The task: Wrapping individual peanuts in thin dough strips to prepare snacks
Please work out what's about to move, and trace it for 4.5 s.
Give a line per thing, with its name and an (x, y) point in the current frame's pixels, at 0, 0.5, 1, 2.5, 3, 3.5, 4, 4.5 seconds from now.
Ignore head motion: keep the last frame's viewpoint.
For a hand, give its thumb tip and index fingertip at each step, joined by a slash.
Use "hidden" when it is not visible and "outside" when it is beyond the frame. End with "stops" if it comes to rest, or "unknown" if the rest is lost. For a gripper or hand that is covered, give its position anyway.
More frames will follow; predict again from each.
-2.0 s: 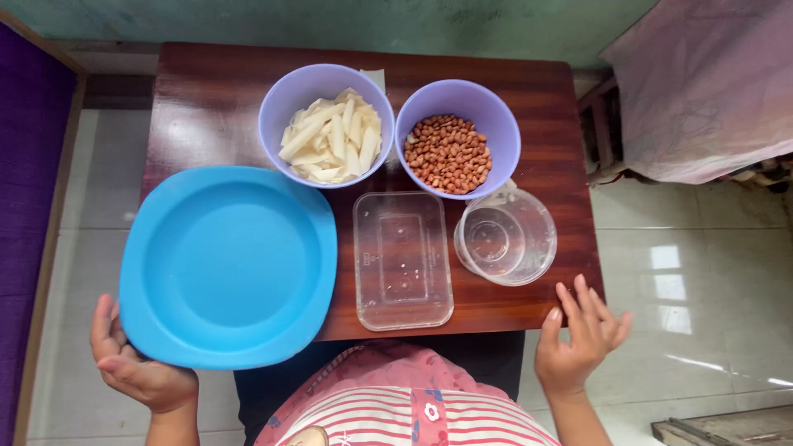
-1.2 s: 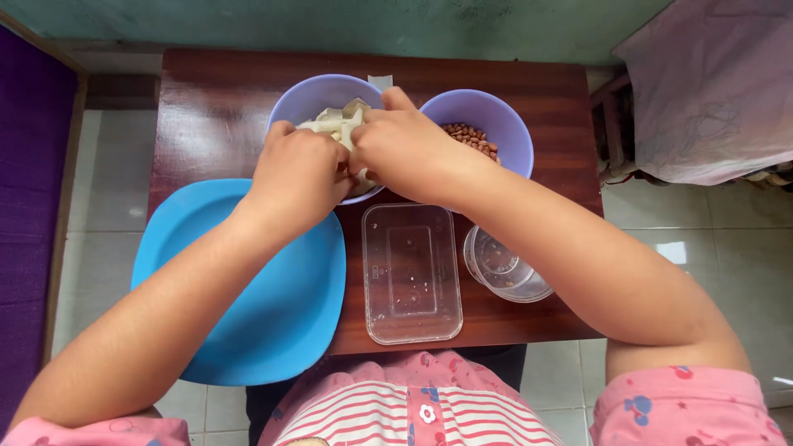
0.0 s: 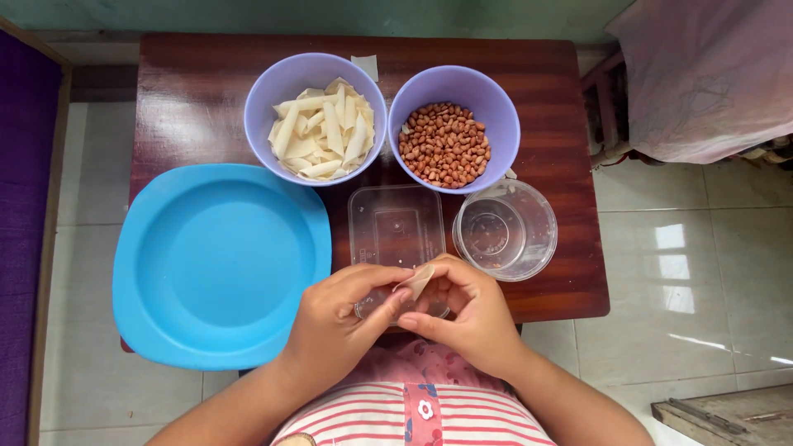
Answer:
thin square dough wrapper: (419, 281) (429, 270) (405, 288) (408, 267) stops
left hand: (408, 292)/(411, 275) (413, 274)/(425, 263) (387, 279)/(403, 265) (402, 279)/(406, 266) (402, 287)/(403, 267) (401, 286)/(403, 273) (402, 289)/(404, 281) (401, 290)/(403, 280)
right hand: (402, 314)/(412, 288) (421, 279)/(422, 269) (421, 293)/(416, 288) (423, 280)/(412, 269) (416, 287)/(411, 274) (414, 287)/(410, 281) stops

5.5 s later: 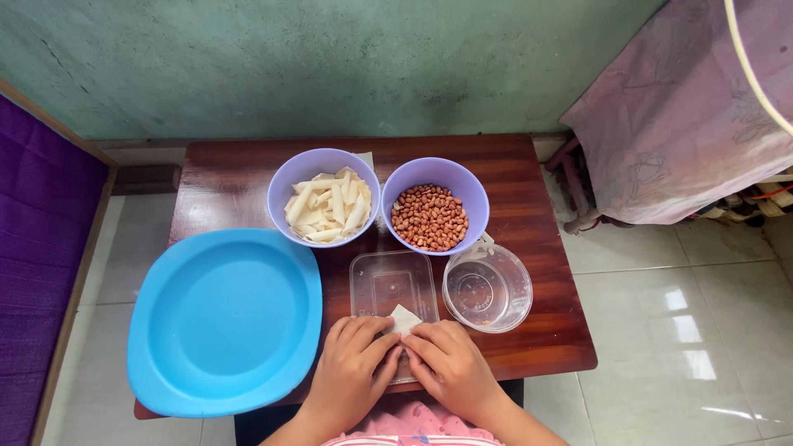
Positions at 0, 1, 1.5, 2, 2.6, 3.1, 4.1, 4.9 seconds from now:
reddish-brown peanut: hidden hidden hidden hidden hidden (435, 235) hidden (396, 337)
left hand: (398, 348)/(397, 338) (399, 348)/(398, 335) (412, 321)/(412, 306) (404, 222)/(406, 222) (404, 224)/(410, 227) (425, 250)/(415, 248) (395, 351)/(394, 331) (392, 350)/(393, 337)
right hand: (408, 348)/(405, 338) (409, 347)/(406, 337) (447, 306)/(441, 291) (434, 238)/(427, 229) (427, 239)/(420, 231) (434, 244)/(434, 235) (402, 341)/(400, 330) (404, 342)/(400, 334)

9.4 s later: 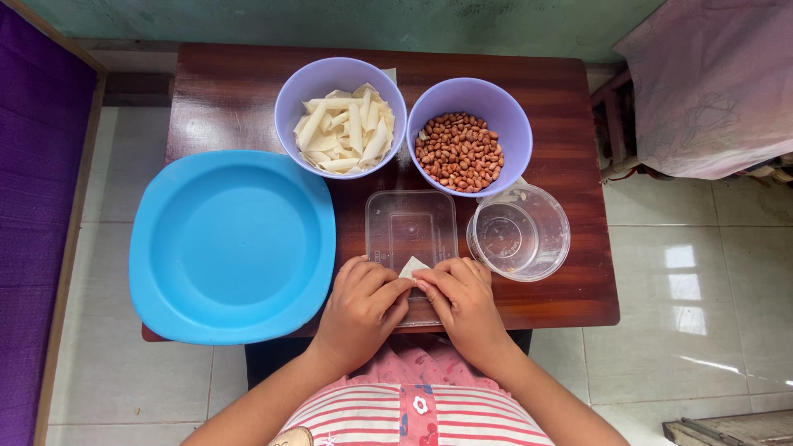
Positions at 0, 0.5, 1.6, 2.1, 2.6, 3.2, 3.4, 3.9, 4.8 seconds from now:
right hand: (421, 283)/(415, 273) (419, 291)/(418, 280) (421, 285)/(418, 276) (420, 285)/(418, 278) (422, 282)/(419, 274) (421, 283)/(420, 274) (421, 283)/(418, 273) (422, 284)/(419, 276) (450, 296)/(447, 276)

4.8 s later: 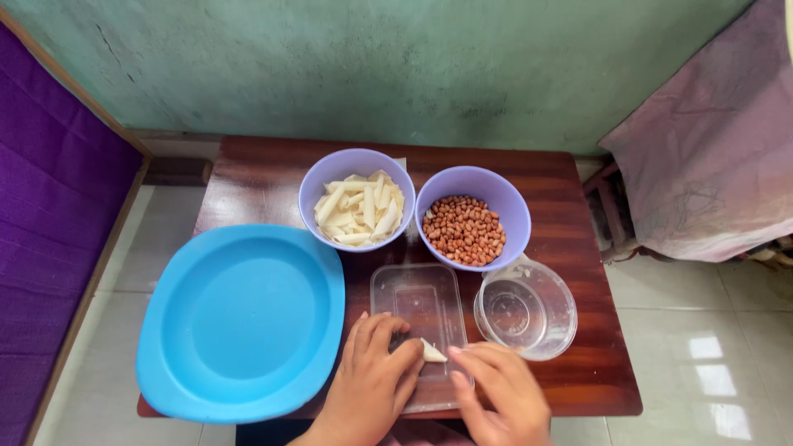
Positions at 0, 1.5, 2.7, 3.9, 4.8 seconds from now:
right hand: (458, 371)/(454, 349) (442, 364)/(423, 342) (465, 363)/(461, 330) (433, 363)/(421, 346) (431, 368)/(418, 343)

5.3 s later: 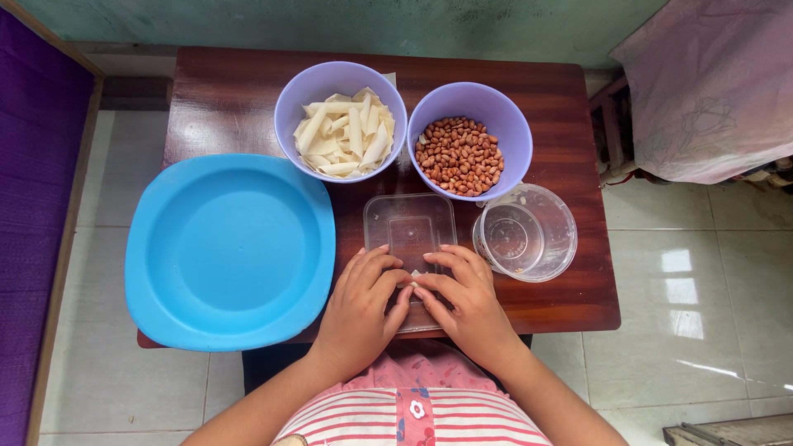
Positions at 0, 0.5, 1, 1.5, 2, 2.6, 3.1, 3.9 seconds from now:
right hand: (418, 291)/(417, 281) (420, 289)/(418, 274) (422, 282)/(418, 272) (423, 281)/(420, 270) (422, 277)/(419, 266) (421, 279)/(417, 268) (422, 279)/(418, 262) (425, 287)/(418, 281)

